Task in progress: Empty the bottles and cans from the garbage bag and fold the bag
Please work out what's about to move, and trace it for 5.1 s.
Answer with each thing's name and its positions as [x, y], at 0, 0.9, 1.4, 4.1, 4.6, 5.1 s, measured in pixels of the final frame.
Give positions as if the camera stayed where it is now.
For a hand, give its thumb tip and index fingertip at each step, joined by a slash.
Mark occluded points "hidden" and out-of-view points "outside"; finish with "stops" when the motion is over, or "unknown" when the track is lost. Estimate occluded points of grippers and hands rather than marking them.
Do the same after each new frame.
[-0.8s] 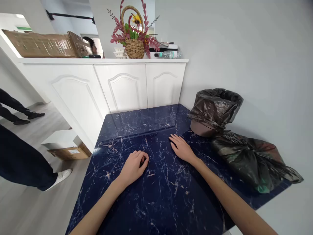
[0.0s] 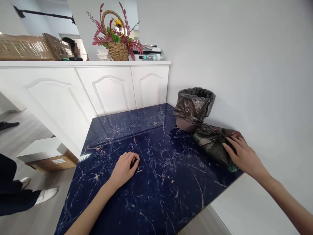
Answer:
black garbage bag: [218, 145] [195, 141] [180, 143] [162, 154] [167, 162] [173, 159]
clear plastic bottle with teal cap: hidden hidden hidden hidden [172, 165] [181, 180]
left hand: [139, 160]/[138, 162] [141, 157]/[139, 159] [144, 157]/[142, 157] [141, 145]/[143, 146] [158, 181]/[170, 180] [179, 186]/[187, 173]
right hand: [225, 146]/[225, 136] [192, 156]/[188, 145] [186, 154]/[180, 146] [172, 153]/[166, 150] [188, 187]/[187, 174] [193, 199]/[185, 168]

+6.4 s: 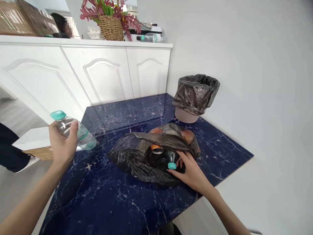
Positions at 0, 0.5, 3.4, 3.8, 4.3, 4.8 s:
black garbage bag: [153, 155] [154, 154] [163, 156] [184, 152] [179, 150] [180, 150]
orange soda can: [156, 148] [156, 148] hidden hidden hidden [163, 139]
left hand: [80, 122]/[67, 120] [86, 130]/[65, 123] [128, 166]/[133, 152] [182, 171]/[183, 156] [168, 148]/[170, 148] [170, 149]/[167, 132]
right hand: [171, 167]/[172, 149] [173, 162]/[173, 149] [188, 154]/[186, 151] [206, 153]/[209, 142] [194, 162]/[184, 152] [194, 147]/[196, 139]

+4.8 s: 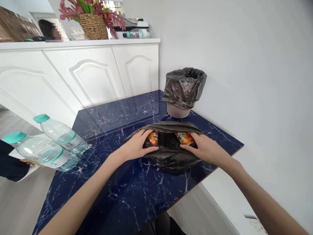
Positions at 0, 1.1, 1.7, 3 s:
black garbage bag: [169, 147] hidden [169, 153] [163, 149]
orange soda can: [185, 138] [118, 172] [80, 155] [72, 150]
right hand: [183, 143]/[186, 135] [125, 180]/[119, 159] [77, 158]/[81, 147] [153, 147]/[157, 136]

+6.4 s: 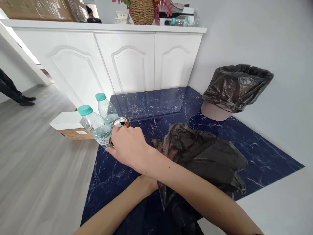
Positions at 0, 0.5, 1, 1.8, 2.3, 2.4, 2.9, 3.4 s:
black garbage bag: hidden hidden [193, 162] [224, 127] [222, 145] [216, 145] [212, 150] [204, 146]
orange soda can: [114, 141] [118, 140] [126, 140] stops
right hand: [107, 148]/[117, 137] [113, 150]/[125, 136] [219, 172]/[218, 147] [296, 148]/[282, 123] [270, 140]/[265, 132] [271, 143]/[270, 131] [224, 170]/[237, 142] [252, 140]/[250, 127]

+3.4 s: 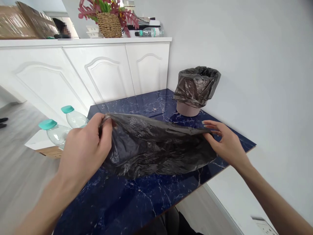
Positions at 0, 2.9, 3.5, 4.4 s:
black garbage bag: [159, 146] [185, 166] [188, 176] [171, 151]
left hand: [108, 124]/[102, 136] [159, 170]/[163, 159] [173, 140]/[175, 133] [151, 140]/[148, 131]
right hand: [204, 134]/[203, 123] [235, 149]/[221, 139] [191, 163]/[180, 150] [194, 199]/[169, 178]

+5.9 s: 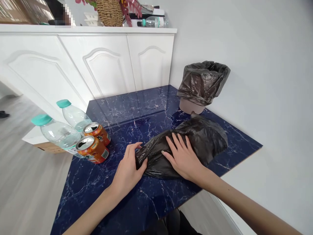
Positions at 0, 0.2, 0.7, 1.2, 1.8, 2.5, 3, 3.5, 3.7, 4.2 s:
black garbage bag: [183, 147] [181, 149] [181, 149] [172, 159] [193, 164] [182, 152] [182, 150] [182, 157] [181, 152] [176, 154]
left hand: [145, 157]/[142, 145] [147, 155]/[142, 146] [138, 159]/[139, 160] [134, 169]/[133, 160] [183, 200]/[191, 171] [187, 172]/[192, 161] [167, 170]/[172, 152] [167, 166]/[166, 160] [164, 153]/[160, 144] [155, 152]/[155, 140]
right hand: [163, 152]/[167, 136] [168, 149]/[170, 135] [174, 147]/[175, 135] [188, 144]/[185, 132] [183, 152]/[168, 145] [180, 145]/[177, 133] [181, 176]/[175, 150] [199, 153]/[196, 158] [197, 154]/[197, 139] [164, 169]/[163, 151]

